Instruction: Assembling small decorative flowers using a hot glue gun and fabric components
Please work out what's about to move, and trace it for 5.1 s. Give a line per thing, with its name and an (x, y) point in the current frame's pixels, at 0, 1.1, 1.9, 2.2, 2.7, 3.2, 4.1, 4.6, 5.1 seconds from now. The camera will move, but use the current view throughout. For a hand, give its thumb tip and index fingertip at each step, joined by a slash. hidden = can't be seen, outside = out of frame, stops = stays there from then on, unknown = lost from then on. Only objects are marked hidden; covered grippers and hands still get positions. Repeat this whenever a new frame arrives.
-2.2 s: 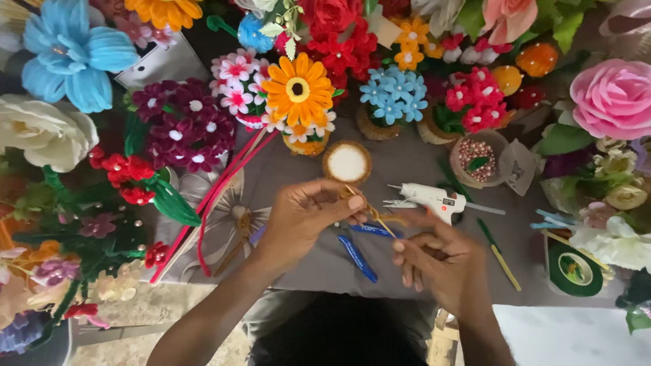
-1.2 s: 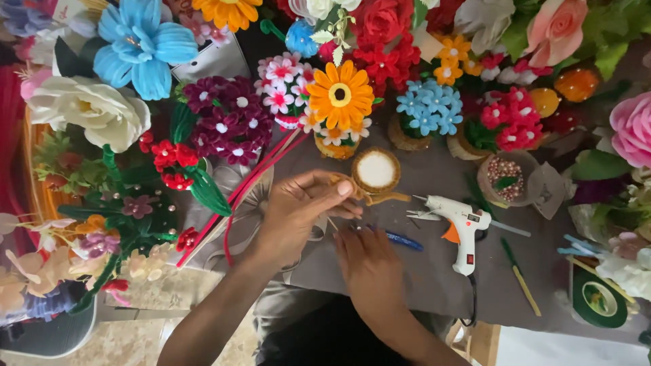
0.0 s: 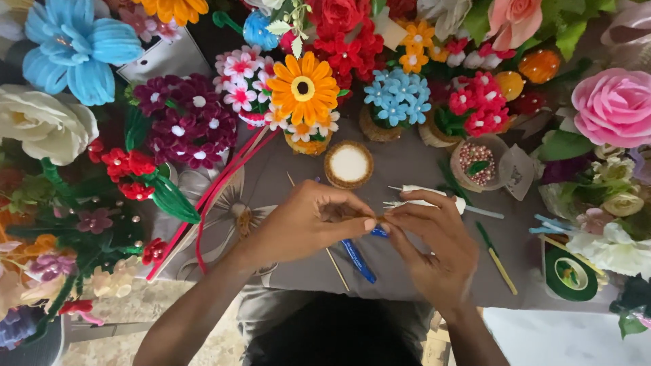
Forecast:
brown pipe-cleaner flower piece: (378, 219) (382, 216) (385, 215) (377, 206) (393, 200) (399, 199) (388, 196) (403, 213) (401, 210)
left hand: (375, 224)/(380, 223) (381, 224)/(378, 231) (389, 226)/(391, 211) (391, 219)/(394, 191) (391, 198)/(394, 186) (391, 193)/(400, 176) (389, 203)/(396, 200) (396, 224)/(407, 221) (394, 225)/(402, 222)
right hand: (385, 226)/(386, 219) (397, 228)/(390, 219) (402, 225)/(396, 220) (392, 227)/(386, 219) (402, 220)/(409, 203) (406, 218)/(415, 208) (395, 215)/(396, 215) (414, 199)/(406, 208) (407, 210)/(400, 210)

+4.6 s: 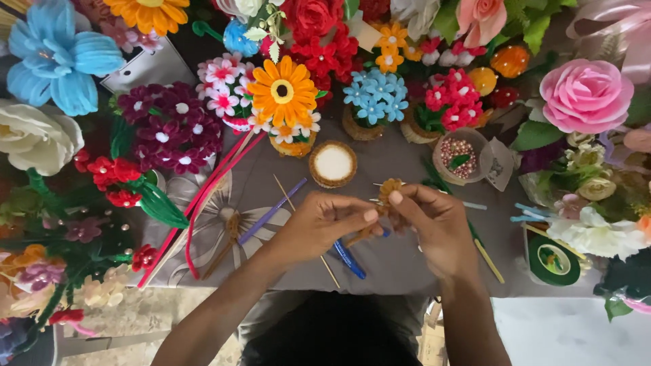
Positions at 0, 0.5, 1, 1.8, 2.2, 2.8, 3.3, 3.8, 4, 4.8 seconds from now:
brown pipe-cleaner flower piece: (384, 206) (383, 204) (382, 205) (375, 206) (376, 207) (374, 208) (370, 216) (364, 194) stops
left hand: (376, 217)/(387, 213) (376, 219)/(384, 215) (375, 219)/(381, 214) (375, 207)/(382, 204) (380, 207)/(383, 207) (372, 210)/(377, 215) (367, 210)/(372, 187) (361, 195)/(356, 176) (361, 195)/(361, 178) (360, 198)/(360, 186)
right hand: (395, 193)/(388, 202) (389, 204)/(383, 204) (396, 200)/(388, 194) (386, 190)/(384, 187) (388, 192)/(385, 188) (384, 194)/(381, 190) (374, 204)/(375, 193) (367, 203)/(373, 195) stops

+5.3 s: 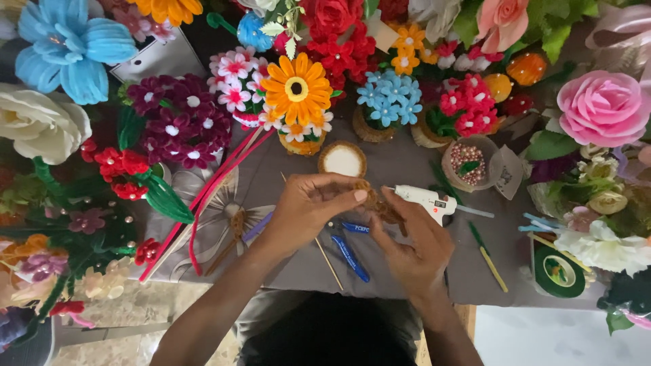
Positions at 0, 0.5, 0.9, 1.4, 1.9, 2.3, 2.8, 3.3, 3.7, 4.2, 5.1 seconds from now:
brown pipe-cleaner flower piece: (374, 201) (370, 199) (370, 197) (358, 206) (323, 223) (336, 214) (361, 218) (365, 219) (367, 217) (382, 226) (388, 220)
brown pipe-cleaner flower piece: (236, 233) (236, 233) (236, 233) (233, 227) (231, 221) (229, 216) (334, 221) (344, 220) (345, 217) (365, 226) (374, 220)
left hand: (366, 195)/(367, 185) (362, 189)/(363, 173) (358, 198)/(360, 170) (234, 214)/(236, 202) (240, 227)/(238, 218) (250, 222)/(239, 210) (349, 214)/(344, 196) (359, 208)/(356, 188) (363, 200)/(359, 186) (388, 215)/(380, 198) (391, 205)/(383, 183)
right hand: (374, 212)/(383, 195) (372, 212)/(379, 201) (377, 209)/(378, 203) (363, 226)/(368, 222) (332, 238)/(335, 235) (345, 229)/(341, 236) (369, 236)/(370, 253) (370, 231)/(372, 247) (373, 228)/(363, 234) (388, 216)/(391, 200) (391, 205)/(391, 197)

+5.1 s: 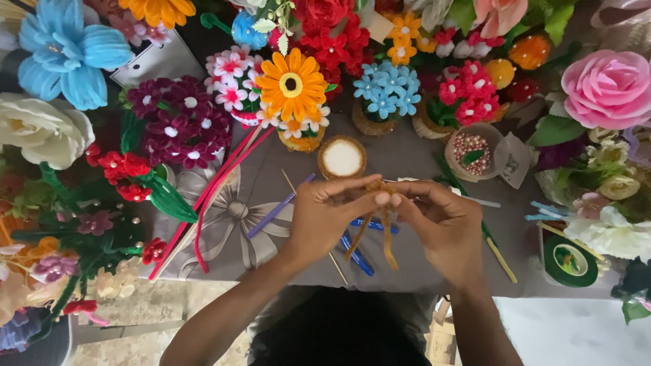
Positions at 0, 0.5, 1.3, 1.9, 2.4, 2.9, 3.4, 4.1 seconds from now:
left hand: (389, 198)/(380, 176) (380, 194)/(383, 176) (380, 197)/(382, 178) (378, 195)/(379, 175) (378, 195)/(378, 177) (379, 198)/(380, 180) (374, 197)/(376, 179) (369, 200)/(373, 184)
right hand: (389, 197)/(389, 190) (394, 195)/(397, 188) (393, 193)/(395, 184) (398, 194)/(404, 184) (394, 193)/(399, 185) (392, 197)/(397, 190) (392, 200)/(397, 191) (386, 202)/(388, 193)

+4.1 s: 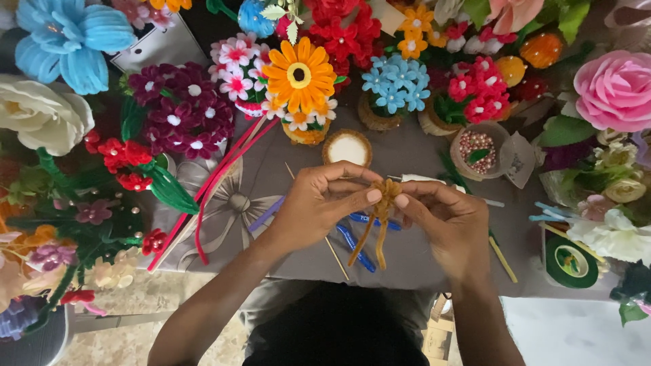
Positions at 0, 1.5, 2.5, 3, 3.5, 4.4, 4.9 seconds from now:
brown pipe-cleaner flower piece: (388, 209) (344, 223) (360, 211) (373, 219) (373, 207) (373, 207) (382, 222)
brown pipe-cleaner flower piece: (374, 211) (283, 253) stops
left hand: (377, 197)/(381, 181) (315, 213)/(313, 185) (355, 209)/(367, 201) (375, 222)/(372, 222) (370, 211)/(367, 213) (369, 211)/(369, 219) (372, 218)/(376, 218)
right hand: (393, 199)/(395, 190) (347, 214)/(348, 203) (374, 224)/(370, 214) (386, 218)/(393, 239) (385, 216)/(379, 210) (384, 214)/(375, 207) (397, 225)/(395, 238)

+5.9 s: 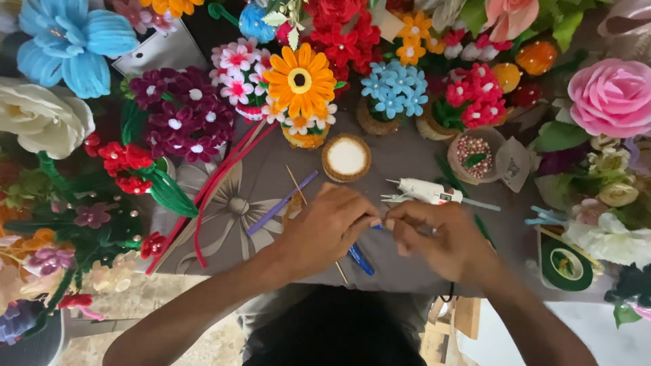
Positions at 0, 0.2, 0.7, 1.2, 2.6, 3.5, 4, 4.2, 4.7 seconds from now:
brown pipe-cleaner flower piece: (382, 223) (381, 219) (378, 216) (365, 215) (371, 216) (346, 209) (349, 203) (376, 197) (392, 198)
brown pipe-cleaner flower piece: (294, 208) (294, 208) (294, 208) (294, 208) (294, 208) (294, 208) (296, 206) (343, 210) (378, 211)
left hand: (377, 221)/(375, 221) (376, 222)/(374, 221) (369, 218)/(368, 216) (376, 226)/(371, 228) (368, 220)/(372, 209) (292, 212)/(290, 194) (302, 202)/(303, 194) (340, 201)/(347, 186) (369, 198)/(376, 185)
right hand: (396, 228)/(388, 238) (390, 225)/(389, 235) (385, 223)/(384, 214) (385, 225)/(385, 225) (382, 222)/(372, 217) (353, 220)/(350, 214) (355, 216)/(355, 212) (378, 207)/(381, 202) (392, 207)/(398, 204)

